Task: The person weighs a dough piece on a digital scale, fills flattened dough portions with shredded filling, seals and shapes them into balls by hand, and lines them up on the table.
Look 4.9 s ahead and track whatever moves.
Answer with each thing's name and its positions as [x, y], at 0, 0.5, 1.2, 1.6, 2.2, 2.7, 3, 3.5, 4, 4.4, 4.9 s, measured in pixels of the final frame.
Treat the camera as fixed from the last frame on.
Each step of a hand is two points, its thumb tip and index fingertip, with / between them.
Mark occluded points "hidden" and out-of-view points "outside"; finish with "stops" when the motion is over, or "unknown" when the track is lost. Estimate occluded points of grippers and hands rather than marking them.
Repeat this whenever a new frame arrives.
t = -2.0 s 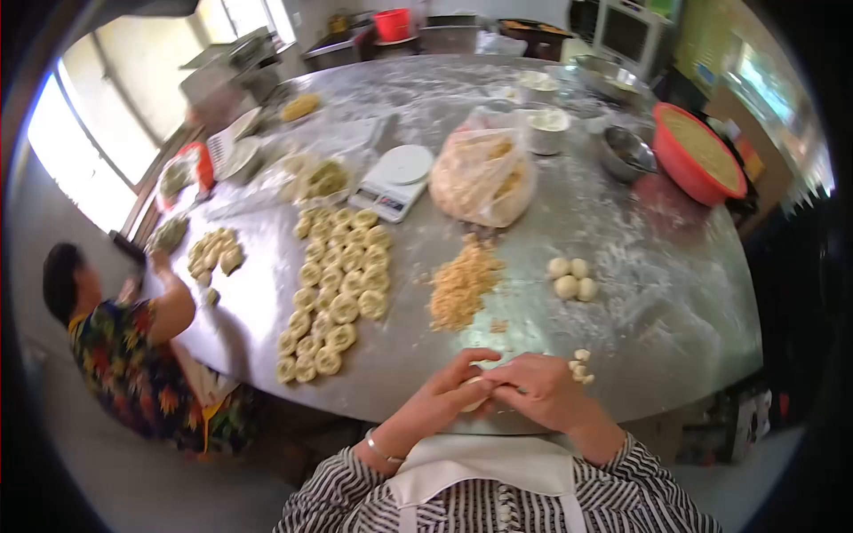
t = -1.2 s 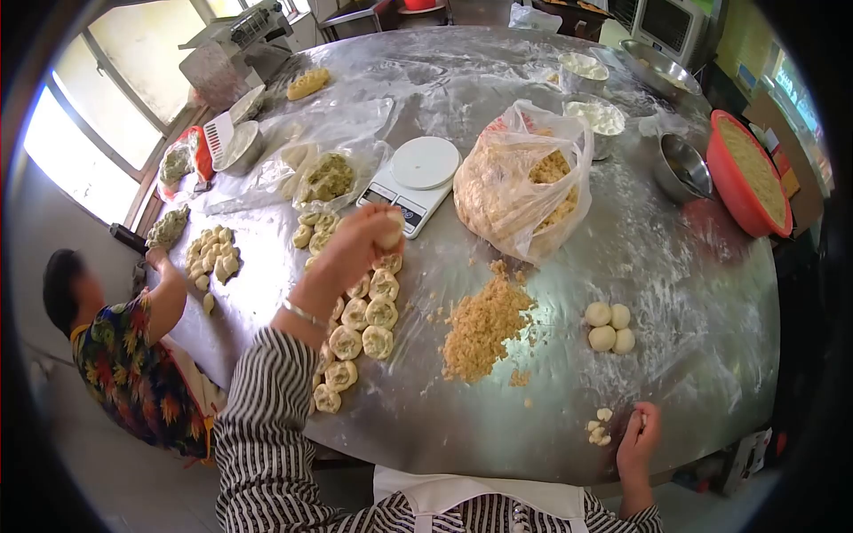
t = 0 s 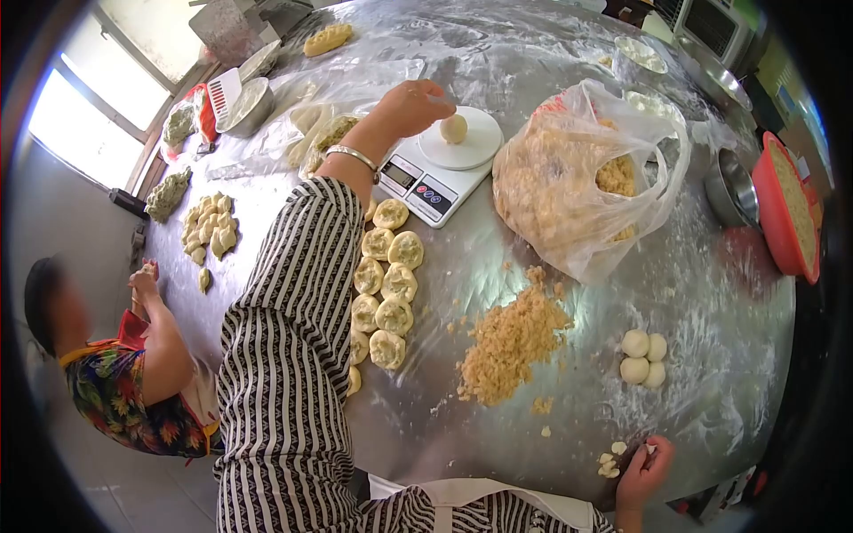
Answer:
round dough ball: [453, 129] [457, 131] [599, 362] [617, 353] [634, 344] stops
filled dough piece: [325, 406] [325, 406] [325, 406] [325, 406] [325, 406] [325, 406] [325, 406] [324, 409] [334, 420] [421, 429] [507, 411]
pinch of shredded filling: hidden hidden hidden hidden hidden hidden hidden hidden hidden [511, 388] [517, 425]
left hand: [453, 109]/[439, 95] [469, 144]/[461, 116] [620, 367]/[631, 340] [692, 370]/[698, 358] [694, 362]/[705, 336] [490, 459]/[514, 433] [274, 444]/[275, 428] [315, 425]/[308, 406] [327, 430]/[322, 418] [422, 438]/[427, 412] [504, 430]/[508, 394]
right hand: [644, 451]/[650, 443] [643, 452]/[651, 442] [638, 461]/[645, 454] [637, 459]/[647, 455] [642, 457]/[654, 449] [626, 458]/[634, 449] [619, 457]/[621, 447] [576, 473]/[583, 461] [503, 408]/[524, 377] [515, 392]/[515, 383] [523, 431]/[521, 419]

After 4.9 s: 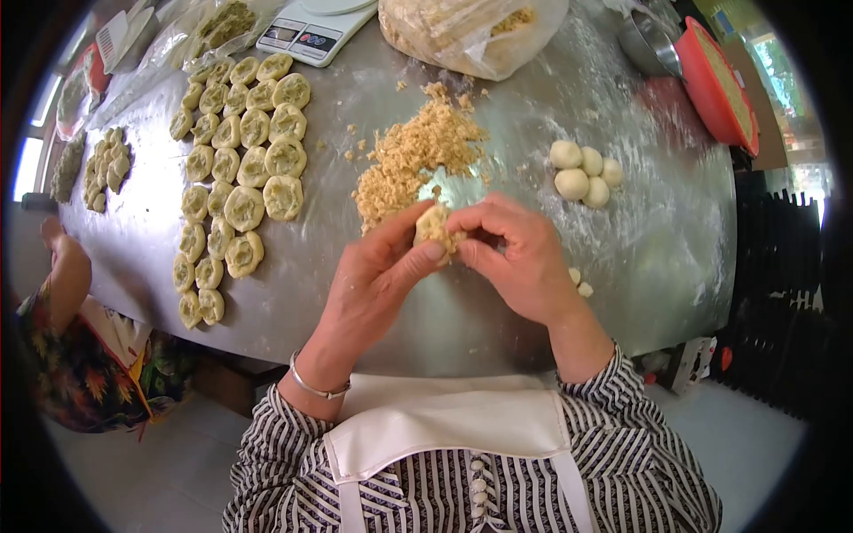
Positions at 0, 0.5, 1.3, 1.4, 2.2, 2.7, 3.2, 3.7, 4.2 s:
filled dough piece: [435, 233] [411, 239] [474, 295] [473, 284] [483, 300] [491, 305] [495, 291] [495, 308] [476, 299]
pinch of shredded filling: [452, 240] [433, 233] hidden hidden hidden hidden hidden hidden hidden
left hand: [435, 243]/[430, 209] [413, 242]/[415, 213] [470, 324]/[483, 277] [474, 319]/[481, 280] [484, 315]/[487, 256] [498, 329]/[479, 258] [459, 314]/[474, 280] [475, 313]/[498, 278] [477, 312]/[497, 283]
right hand: [461, 248]/[453, 229] [482, 249]/[476, 217] [432, 312]/[449, 270] [437, 303]/[457, 262] [447, 315]/[459, 264] [464, 323]/[473, 293] [509, 306]/[462, 258] [546, 284]/[457, 266] [510, 324]/[470, 267]

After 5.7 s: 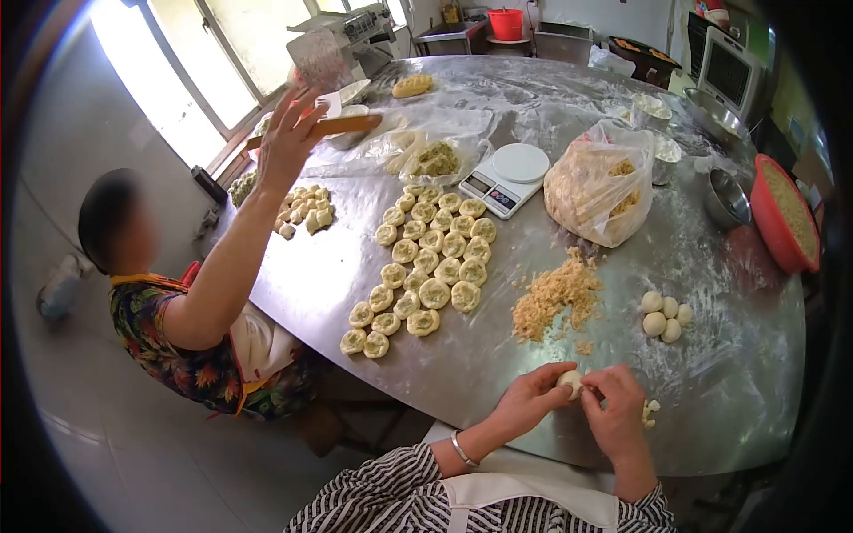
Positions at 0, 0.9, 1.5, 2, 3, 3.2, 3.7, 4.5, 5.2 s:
filled dough piece: [570, 384] [562, 403] [572, 401] [590, 396] [647, 389] [690, 347] [687, 336] stops
left hand: [570, 386]/[574, 366] [562, 405]/[568, 382] [574, 399]/[576, 376] [574, 398]/[589, 378] [578, 395]/[578, 385] [571, 393]/[570, 385] [570, 393]/[571, 387] [444, 368]/[444, 359] [346, 341]/[341, 331]
right hand: [585, 391]/[587, 382] [578, 432]/[594, 390] [550, 397]/[561, 391] [622, 375]/[585, 357] [646, 397]/[654, 368] [690, 355]/[698, 335] [684, 342]/[694, 330] [680, 397]/[687, 382] [663, 404]/[665, 391]

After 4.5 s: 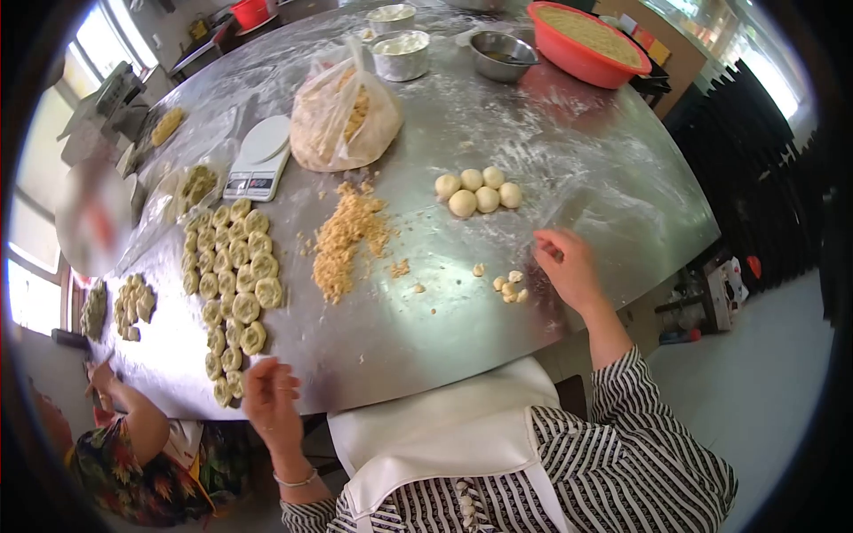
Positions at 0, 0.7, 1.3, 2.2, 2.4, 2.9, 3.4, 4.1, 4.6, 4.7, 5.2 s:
filled dough piece: [223, 392] [222, 389] [221, 397] [353, 281] [362, 263] [347, 258] [380, 293] [389, 318] [402, 327] [401, 327] [428, 297]
left hand: [280, 370]/[275, 362] [217, 396]/[211, 390] [225, 399]/[214, 390] [349, 283]/[352, 269] [369, 268]/[361, 251] [342, 254]/[345, 242] [372, 284]/[378, 264] [403, 323]/[401, 297] [396, 332]/[399, 288] [398, 333]/[397, 287] [402, 316]/[398, 284]
right hand: [538, 254]/[537, 236] [526, 268]/[519, 256] [403, 283]/[395, 250] [391, 259]/[381, 247] [383, 265]/[372, 252] [395, 254]/[378, 233] [365, 302]/[333, 252] [374, 328]/[350, 296] [372, 335]/[350, 288] [375, 331]/[352, 297] [391, 304]/[391, 296]

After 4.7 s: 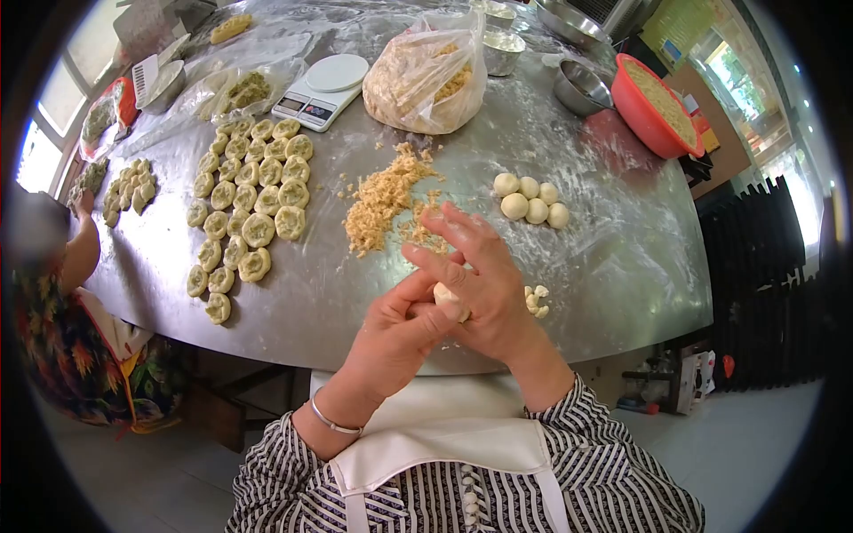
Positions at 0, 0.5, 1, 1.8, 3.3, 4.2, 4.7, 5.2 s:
filled dough piece: [450, 300] [489, 278] [481, 289] [471, 280] [568, 194] stops
left hand: [450, 305]/[454, 259] [461, 289]/[455, 256] [458, 279]/[472, 265] [452, 270]/[467, 260] [420, 289]/[422, 284] [424, 289]/[425, 287] [283, 290]/[280, 279] [207, 312]/[203, 310]
right hand: [419, 297]/[414, 252] [457, 273]/[448, 266] [491, 246]/[444, 237] [481, 246]/[445, 255] [569, 203]/[565, 180] [591, 201]/[590, 181] [575, 258]/[572, 241] [502, 265]/[495, 246]

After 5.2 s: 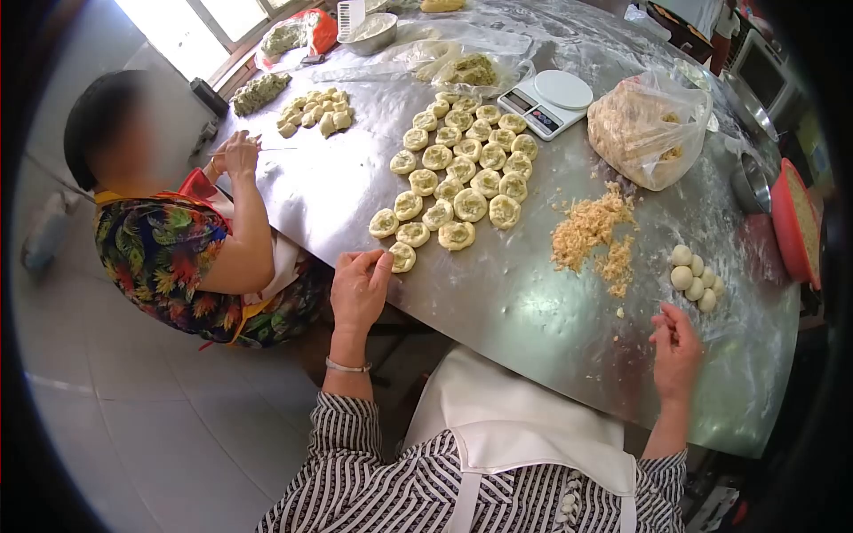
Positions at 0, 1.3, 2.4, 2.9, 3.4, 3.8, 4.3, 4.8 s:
filled dough piece: [401, 257] [577, 283] [612, 284] [585, 281] [610, 320] [631, 311] [618, 302] [625, 322]
left hand: [388, 258]/[380, 253] [583, 275]/[580, 271] [618, 292]/[615, 272] [587, 272]/[595, 265] [611, 316]/[621, 293] [633, 310]/[637, 289] [624, 298]/[627, 289] [618, 312]/[624, 304]
right hand: [664, 326]/[665, 307] [605, 262]/[609, 247] [629, 295]/[641, 257] [612, 312]/[632, 265] [590, 319]/[614, 269] [619, 301]/[637, 283] [661, 325]/[674, 303] [645, 329]/[652, 323]

